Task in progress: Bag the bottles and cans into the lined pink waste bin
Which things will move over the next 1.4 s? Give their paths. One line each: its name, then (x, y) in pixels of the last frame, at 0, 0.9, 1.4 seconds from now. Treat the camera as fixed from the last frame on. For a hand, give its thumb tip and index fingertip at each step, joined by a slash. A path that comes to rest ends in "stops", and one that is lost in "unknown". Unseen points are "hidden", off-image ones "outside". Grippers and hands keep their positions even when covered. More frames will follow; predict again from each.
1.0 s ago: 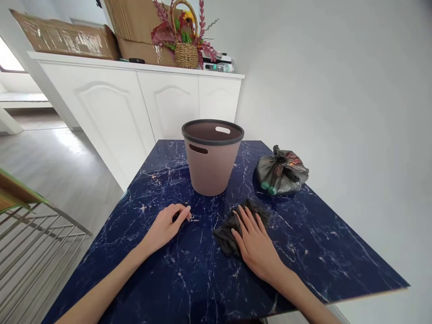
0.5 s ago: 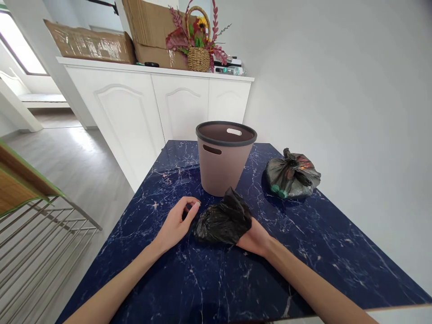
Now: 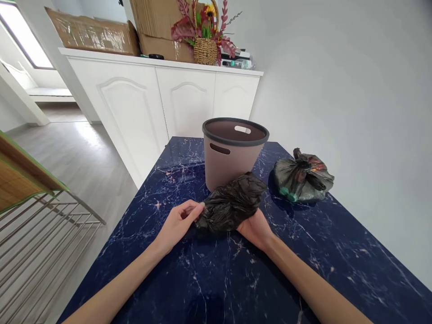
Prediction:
black bin liner: (229, 205) (226, 211) (278, 228)
left hand: (205, 205)/(206, 215) (163, 185)/(169, 193) (186, 193)/(186, 200)
right hand: (241, 198)/(229, 198) (249, 210)/(253, 193) (336, 221)/(327, 196)

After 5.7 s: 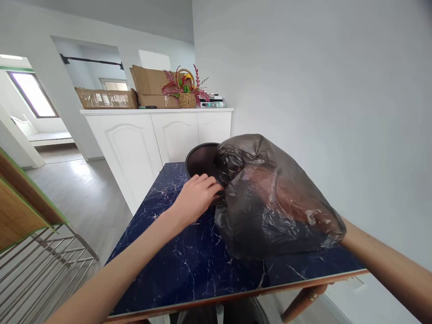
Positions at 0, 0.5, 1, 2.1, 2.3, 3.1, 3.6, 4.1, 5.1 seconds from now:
pink waste bin: (205, 165) (230, 204) (223, 198) (222, 222) (220, 219) (221, 220) (221, 215) (221, 215) (255, 215)
black bin liner: (270, 198) (264, 210) (252, 201) (241, 209) (230, 209) (231, 209) (235, 214) (232, 213) (267, 207)
left hand: (216, 193)/(219, 191) (247, 250)/(243, 262) (217, 224)/(217, 241) (231, 216)/(222, 216) (201, 207)/(195, 219) (170, 196)/(174, 208) (189, 236)/(183, 231) (190, 254)/(187, 260) (181, 235)/(170, 246)

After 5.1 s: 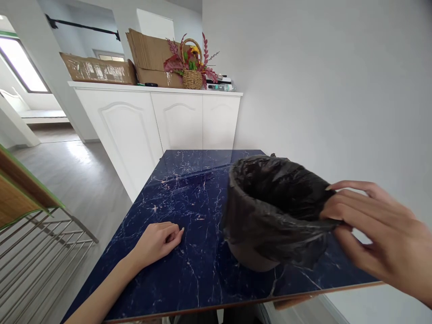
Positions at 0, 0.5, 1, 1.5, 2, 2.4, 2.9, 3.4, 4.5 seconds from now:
pink waste bin: (271, 216) (310, 207) (342, 199) (334, 197) stops
black bin liner: (278, 205) (317, 197) (353, 189) (340, 186) stops
left hand: (183, 231)/(170, 243) (182, 230)/(169, 241) (182, 229)/(169, 241) (183, 227)/(171, 238) (193, 201)/(189, 208) (197, 198)/(193, 204) stops

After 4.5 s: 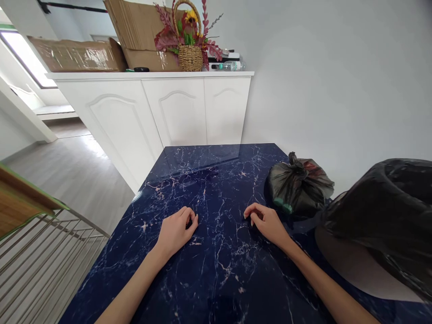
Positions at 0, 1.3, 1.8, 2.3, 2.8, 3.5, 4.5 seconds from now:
black bag of bottles and cans: (299, 187) (299, 187) (299, 187) (299, 187) (298, 184) (293, 186) (267, 201)
right hand: (252, 215)/(245, 218) (250, 212)/(244, 216) (262, 206)/(255, 204) (272, 199)/(268, 188) (274, 197)/(279, 187) (262, 206)/(261, 191) (240, 225)/(229, 206)

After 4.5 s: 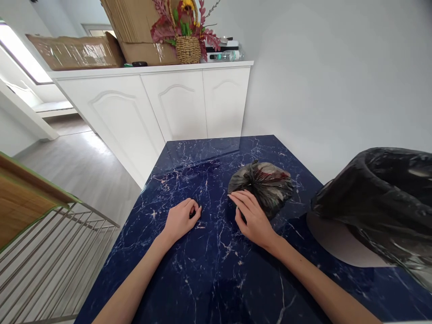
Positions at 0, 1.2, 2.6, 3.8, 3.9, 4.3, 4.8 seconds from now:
black bag of bottles and cans: (262, 188) (240, 199) (220, 207) (221, 218) (222, 220) (230, 220) (228, 217)
left hand: (200, 208)/(195, 214) (199, 207)/(194, 213) (200, 207)/(193, 187) (196, 239)/(197, 248) (192, 245)/(190, 257) (200, 231)/(208, 213) (215, 244)/(229, 232)
right hand: (238, 210)/(227, 194) (249, 197)/(245, 195) (241, 209)/(238, 201) (244, 212)/(238, 210) (245, 211)/(240, 209) (270, 188)/(267, 187) (266, 189)/(264, 188)

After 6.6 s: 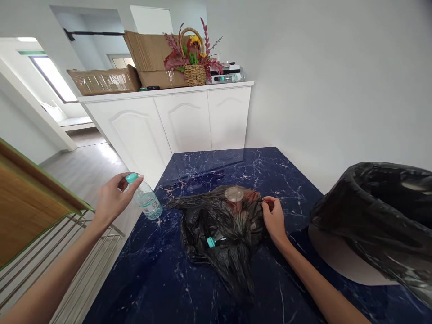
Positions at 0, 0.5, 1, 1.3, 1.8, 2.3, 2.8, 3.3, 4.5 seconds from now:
black bag of bottles and cans: (222, 229) (222, 231) (225, 230) (224, 233) (219, 234) (215, 234) (214, 234) (213, 233) (222, 223)
clear bottle with teal cap: (221, 239) (221, 239) (222, 240) (216, 232) (184, 245) (152, 228) (127, 216) (135, 212) (135, 212)
left hand: (143, 177)/(136, 181) (168, 224)/(168, 226) (220, 248)/(217, 233) (200, 237)/(198, 231) (159, 241)/(156, 237) unknown
right hand: (263, 202)/(264, 200) (264, 202)/(264, 201) (264, 202)/(264, 200) (263, 202)/(264, 200) (263, 202)/(264, 201) (263, 203)/(264, 201) (266, 201)/(265, 200) (241, 227)/(229, 221) (233, 232)/(239, 224)

